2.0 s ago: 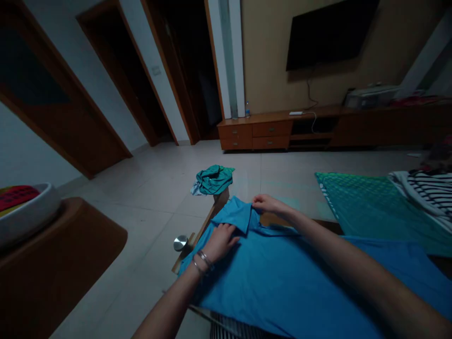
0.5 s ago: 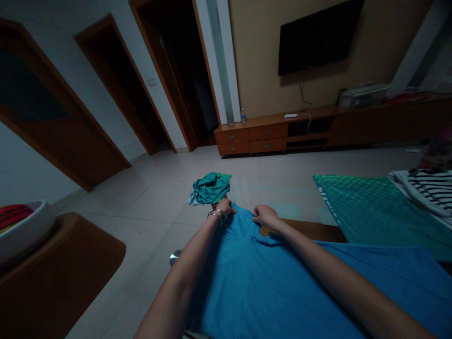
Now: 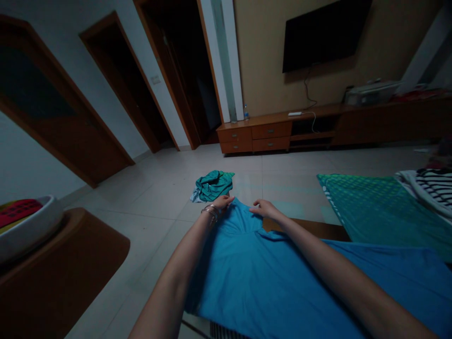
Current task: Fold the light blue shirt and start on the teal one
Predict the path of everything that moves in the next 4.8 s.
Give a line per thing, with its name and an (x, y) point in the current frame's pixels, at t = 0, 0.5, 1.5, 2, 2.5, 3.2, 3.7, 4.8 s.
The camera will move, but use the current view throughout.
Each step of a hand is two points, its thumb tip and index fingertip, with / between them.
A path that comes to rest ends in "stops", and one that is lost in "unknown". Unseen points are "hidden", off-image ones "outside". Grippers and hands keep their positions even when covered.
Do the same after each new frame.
light blue shirt: (291, 281) (286, 283) (296, 293) (305, 293) (302, 289) (307, 300) (310, 300) (307, 301)
left hand: (237, 198)/(232, 205) (221, 231)/(218, 223) (214, 233)/(215, 230) (208, 231)/(214, 228) (246, 266)/(249, 270) (237, 251)/(235, 232) (214, 234)/(216, 228) (225, 274)/(227, 268)
right hand: (251, 210)/(254, 206) (236, 206)/(239, 201) (231, 265)/(225, 258) (273, 241)/(266, 235) (272, 227)/(271, 229) (252, 243)/(246, 231) (264, 257)/(256, 244) (261, 262)/(263, 258)

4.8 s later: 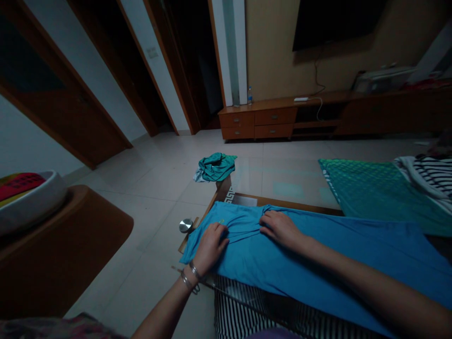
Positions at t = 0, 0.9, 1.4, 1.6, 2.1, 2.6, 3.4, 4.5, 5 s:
light blue shirt: (300, 259) (301, 259) (300, 256) (301, 256) (291, 244) (303, 242) (319, 253) (325, 254) (248, 241)
left hand: (228, 239)/(230, 234) (223, 241)/(224, 243) (243, 220)/(239, 204) (240, 218)/(236, 203) (222, 200)/(217, 202) (263, 189)/(260, 184) (407, 222)/(407, 215) (346, 144)/(351, 149) unknown
right hand: (261, 229)/(262, 227) (264, 230)/(269, 231) (247, 229)/(244, 213) (255, 228)/(254, 212) (317, 210)/(316, 200) outside outside outside/(442, 284) (228, 246)/(220, 249)

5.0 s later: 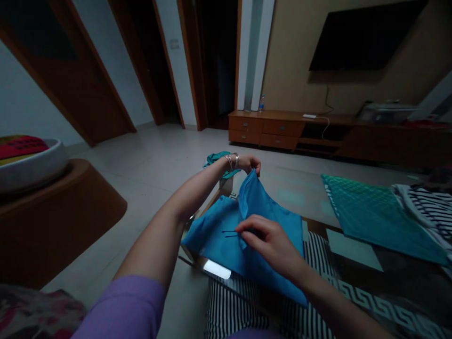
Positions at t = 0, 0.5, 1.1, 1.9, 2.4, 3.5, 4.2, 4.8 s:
light blue shirt: (265, 231) (240, 230) (245, 235) (244, 236) (240, 236) (268, 212) (264, 244) (260, 246)
right hand: (244, 233)/(236, 234) (194, 230)/(186, 231) (184, 255)/(173, 250) (279, 211)/(278, 205) (273, 217)/(272, 209) (279, 247)/(274, 247) (265, 256)/(258, 243) (254, 200)/(255, 195)

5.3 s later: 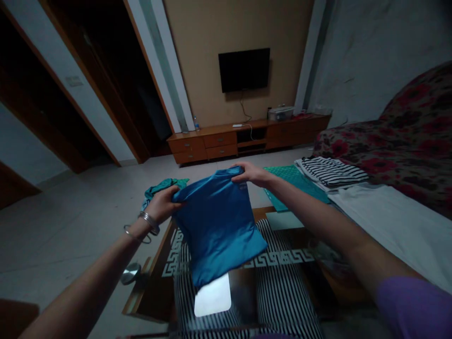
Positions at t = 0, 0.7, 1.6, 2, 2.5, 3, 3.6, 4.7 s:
light blue shirt: (218, 224) (313, 150) (294, 178) (290, 187) stops
teal printed shirt: (161, 188) (161, 188) (161, 188) (161, 188) (161, 188) (161, 188) (213, 236) (213, 231)
left hand: (184, 204)/(179, 200) (280, 132)/(272, 126) (271, 158)/(271, 154) (263, 165)/(262, 162) (256, 168)/(257, 165) (221, 175)/(219, 174) (225, 246)/(226, 239) (129, 280)/(134, 270)
right hand: (232, 182)/(228, 173) (345, 112)/(343, 102) (303, 150)/(302, 147) (292, 157)/(289, 153) (290, 157)/(287, 157) (280, 173)/(278, 174) (227, 234)/(223, 231) (239, 217)/(242, 220)

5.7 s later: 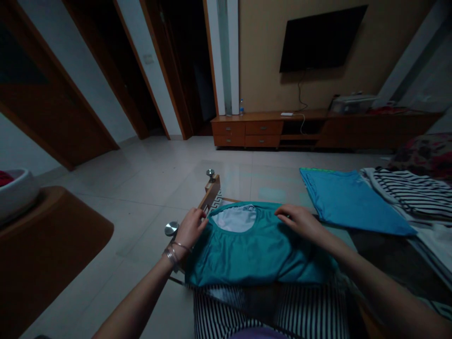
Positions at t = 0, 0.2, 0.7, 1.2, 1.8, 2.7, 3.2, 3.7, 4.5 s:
teal printed shirt: (256, 247) (257, 245) (260, 247) (258, 247) (261, 245) (272, 234) (247, 211) (214, 131) (234, 215)
left hand: (209, 220)/(207, 220) (214, 243)/(212, 245) (209, 249)/(210, 250) (210, 245)/(209, 249) (213, 247)/(211, 246) (229, 226)/(230, 222) (184, 171)/(181, 170) outside (196, 224)/(196, 223)
right hand: (278, 214)/(274, 215) (258, 203)/(255, 204) (247, 198)/(245, 197) (243, 204)/(242, 201) (249, 194)/(246, 190) (271, 170)/(264, 170) (285, 161)/(283, 161) outside (274, 239)/(264, 233)

